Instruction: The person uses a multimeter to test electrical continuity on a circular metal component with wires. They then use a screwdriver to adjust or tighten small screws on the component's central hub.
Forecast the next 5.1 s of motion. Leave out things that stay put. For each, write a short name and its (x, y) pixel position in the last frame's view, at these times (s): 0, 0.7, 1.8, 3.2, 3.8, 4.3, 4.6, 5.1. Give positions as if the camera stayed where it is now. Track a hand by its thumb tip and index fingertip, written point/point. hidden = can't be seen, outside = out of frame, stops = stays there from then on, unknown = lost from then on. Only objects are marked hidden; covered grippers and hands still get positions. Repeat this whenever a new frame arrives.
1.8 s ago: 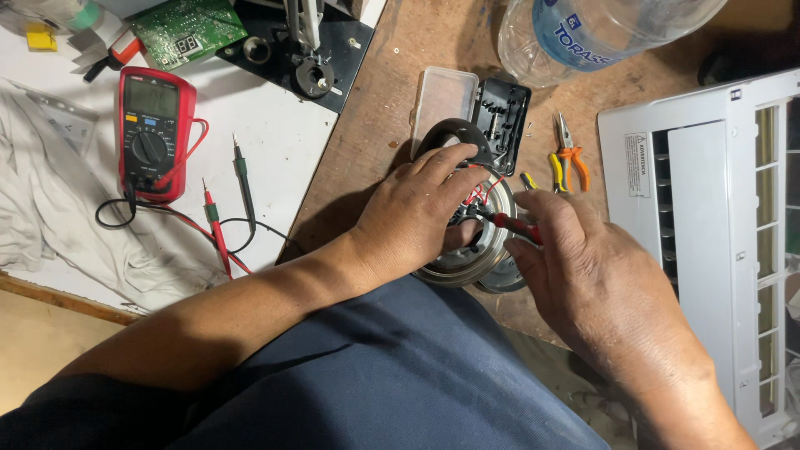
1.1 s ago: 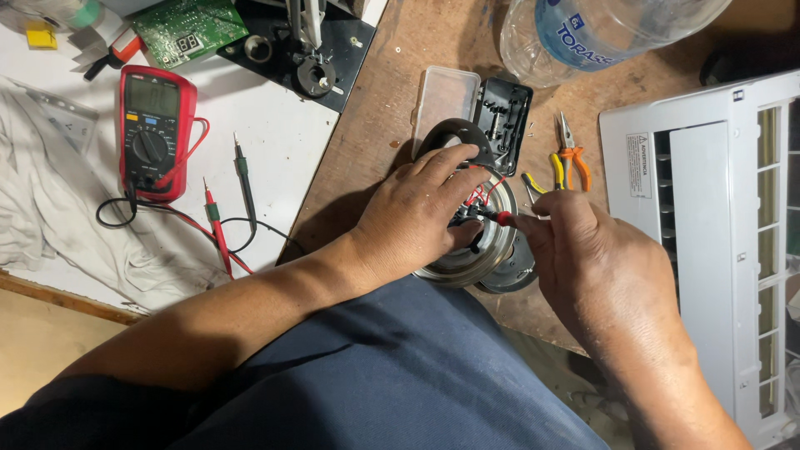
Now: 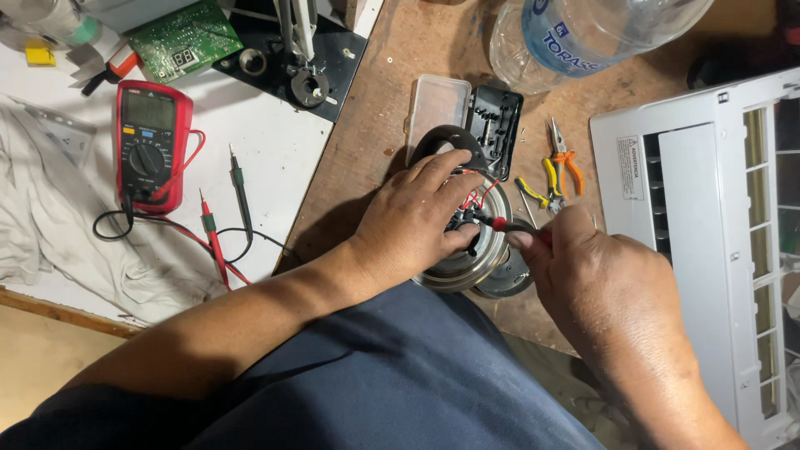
steel electric kettle with red wires: (458, 236) (458, 230) (449, 220) (465, 221) stops
red and black screwdriver: (515, 228) (567, 209) (555, 196) (537, 290) (481, 266) (449, 257) (467, 261) (476, 257)
left hand: (472, 226)/(477, 177) (468, 224)/(474, 178) (465, 252)/(456, 208) (474, 232)/(477, 205) (482, 231)/(483, 202) (482, 233)/(482, 207) stops
right hand: (520, 242)/(569, 242) (568, 252)/(577, 238) (523, 229)/(524, 211) (563, 308)/(574, 286) (541, 286)/(541, 262) (524, 272)/(524, 249) (520, 284)/(541, 261) (528, 276)/(558, 261)

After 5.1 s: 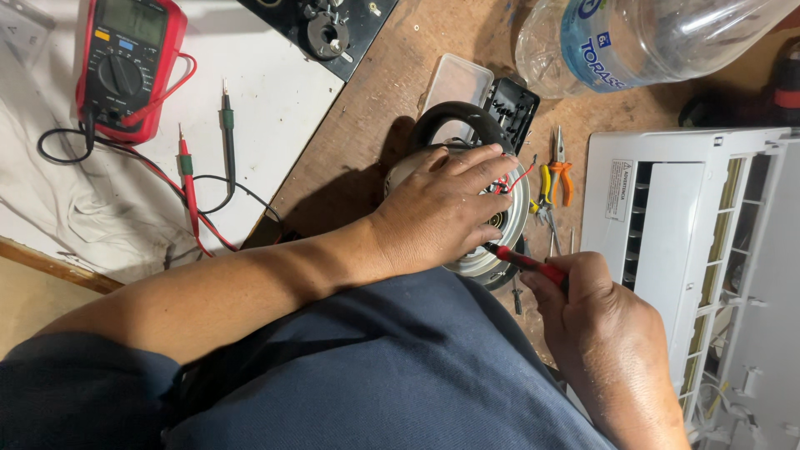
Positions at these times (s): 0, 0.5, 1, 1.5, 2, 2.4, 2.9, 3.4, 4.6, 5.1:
red and black screwdriver: hidden (563, 274) outside (615, 311) (586, 288) (553, 276) (599, 298) stops
left hand: (493, 235)/(499, 208) (492, 234)/(498, 207) (492, 230)/(502, 200) (487, 228)/(510, 175) (476, 225)/(501, 168) (476, 226)/(495, 163) (470, 224)/(485, 160) (474, 224)/(480, 166) (483, 227)/(490, 170) (478, 233)/(488, 174)
right hand: (530, 281)/(559, 271) (526, 279)/(573, 288) (659, 294)/(650, 301) (525, 274)/(529, 271) (514, 288)/(522, 282) (491, 276)/(497, 268) (568, 269)/(564, 272) (548, 289)/(543, 294) (486, 237)/(497, 218) (490, 225)/(491, 226)

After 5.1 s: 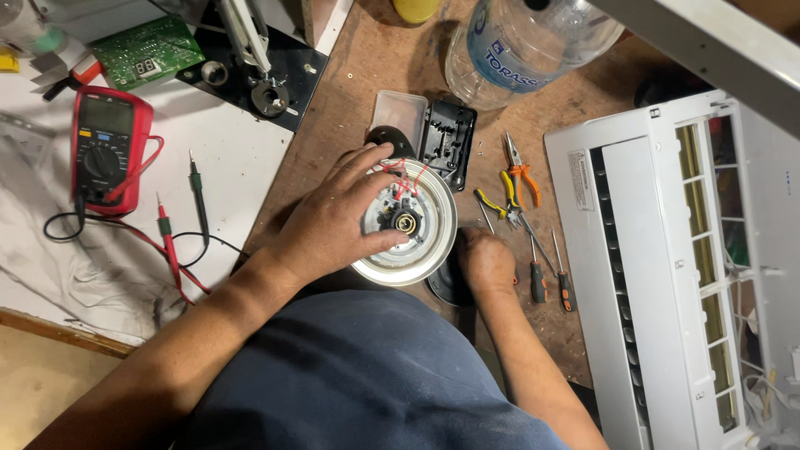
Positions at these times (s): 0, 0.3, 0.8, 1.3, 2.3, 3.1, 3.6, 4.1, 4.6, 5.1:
steel electric kettle with red wires: (402, 221) (401, 237) (395, 235) (393, 222) (392, 219) (385, 223) (390, 221) (408, 197) (400, 205) (395, 205)
left hand: (404, 239)/(395, 183) (410, 257)/(405, 183) (407, 258)/(401, 187) (400, 235)/(399, 224) (385, 223)/(383, 220) (368, 203)/(368, 200) (362, 210)/(360, 205) (349, 237)/(346, 237) (399, 193)/(401, 189) (399, 192)/(402, 192)
right hand: (459, 239)/(462, 239) (463, 243)/(466, 239) (418, 239)/(422, 230) (394, 234)/(398, 227) (390, 238)/(392, 227) (386, 240)/(388, 229) (394, 235)/(399, 207) (447, 205)/(408, 181) (412, 198)/(413, 190) (399, 201)/(407, 197)

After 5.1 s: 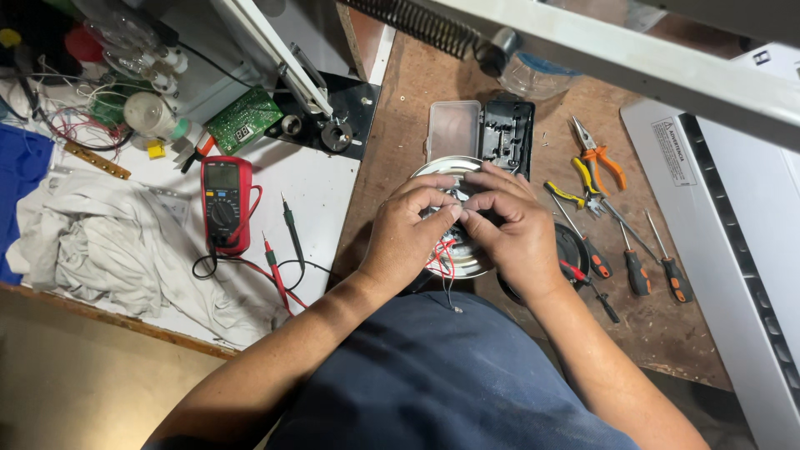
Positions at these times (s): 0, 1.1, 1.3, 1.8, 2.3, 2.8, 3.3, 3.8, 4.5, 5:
red and black screwdriver: (572, 270) (572, 270) (572, 270) (572, 270) (572, 270) (572, 270) (572, 270) (572, 270) (572, 270) (547, 257)
left hand: (457, 206)/(459, 205) (455, 224)/(467, 214) (455, 229)/(466, 222) (457, 230)/(458, 232) (453, 222)/(457, 231) (442, 249)/(457, 229) (459, 251)/(471, 231) (456, 259)/(468, 236) (448, 254)/(462, 233) (433, 251)/(447, 227)
right hand: (458, 215)/(466, 210) (469, 261)/(474, 254) (471, 250)/(472, 249) (460, 238)/(460, 229) (457, 233)/(462, 225) (461, 255)/(466, 254) (465, 251)/(471, 255) (464, 260)/(469, 261) (470, 269)/(470, 259) (546, 281)/(545, 274)

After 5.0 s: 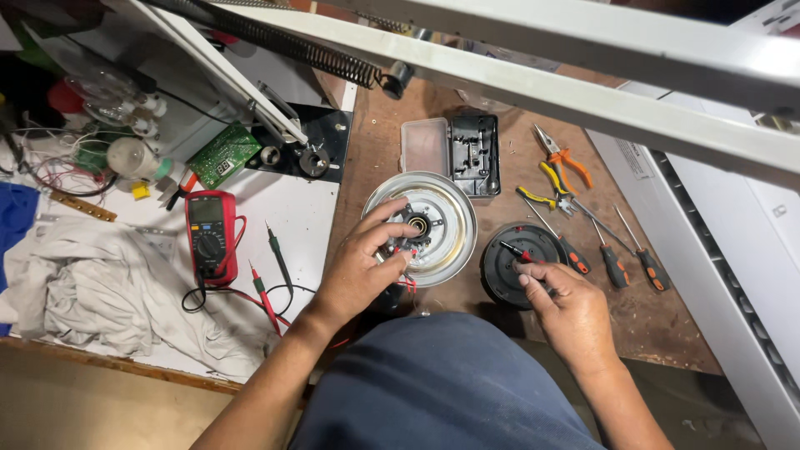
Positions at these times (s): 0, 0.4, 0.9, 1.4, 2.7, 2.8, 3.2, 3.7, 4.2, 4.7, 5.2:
steel electric kettle with red wires: (419, 229) (421, 245) (424, 243) (427, 240) (441, 234) (437, 240) (432, 235) (433, 239) (432, 228) stops
thin black screwdriver: (587, 297) (587, 297) (587, 297) (587, 297) (587, 297) (587, 297) (587, 297) (617, 309) (629, 292) (478, 268) (473, 257)
left hand: (408, 258)/(418, 234) (408, 271)/(420, 251) (407, 262)/(421, 247) (411, 252)/(424, 244) (421, 245)/(439, 239) (419, 252)/(437, 244) (414, 245)/(431, 237) (416, 249)/(433, 241) (409, 237)/(430, 231) (400, 237)/(426, 233) (401, 235)/(425, 230)
right hand: (521, 278)/(518, 271) (557, 270)/(554, 264) (580, 277)/(577, 269) (620, 279)/(616, 270) (602, 324)/(600, 317) (605, 320)/(610, 314) (595, 309)/(613, 296) (619, 317)/(628, 316) (621, 283)/(622, 280) (478, 275)/(478, 268) (466, 261)/(469, 261)

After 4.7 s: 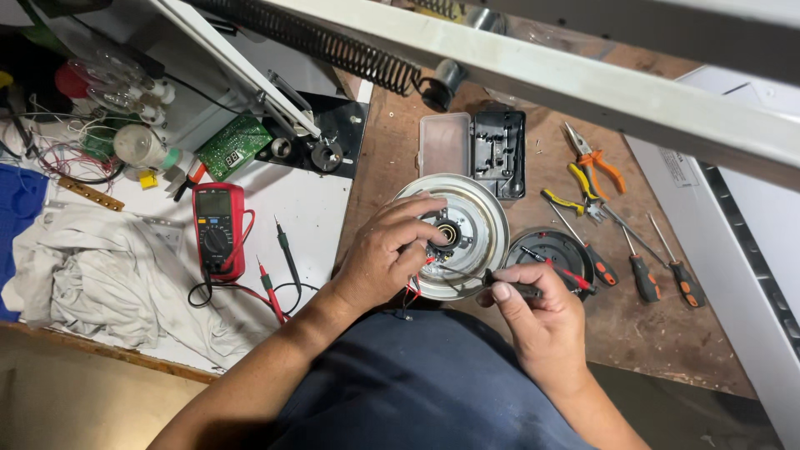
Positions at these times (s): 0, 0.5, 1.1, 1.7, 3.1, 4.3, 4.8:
thin black screwdriver: (500, 283) (494, 270) (483, 282) (476, 282) (476, 283) (471, 286) (470, 285)
left hand: (414, 242)/(443, 240) (416, 241)/(442, 236) (417, 235)/(442, 227) (418, 233)/(441, 225) (429, 242)/(450, 239) stops
right hand: (498, 288)/(498, 280) (485, 272)/(488, 271) (476, 293)/(485, 281) (478, 293)/(485, 280) (482, 293)/(489, 283) (483, 299)/(486, 289) (480, 301)/(486, 288)

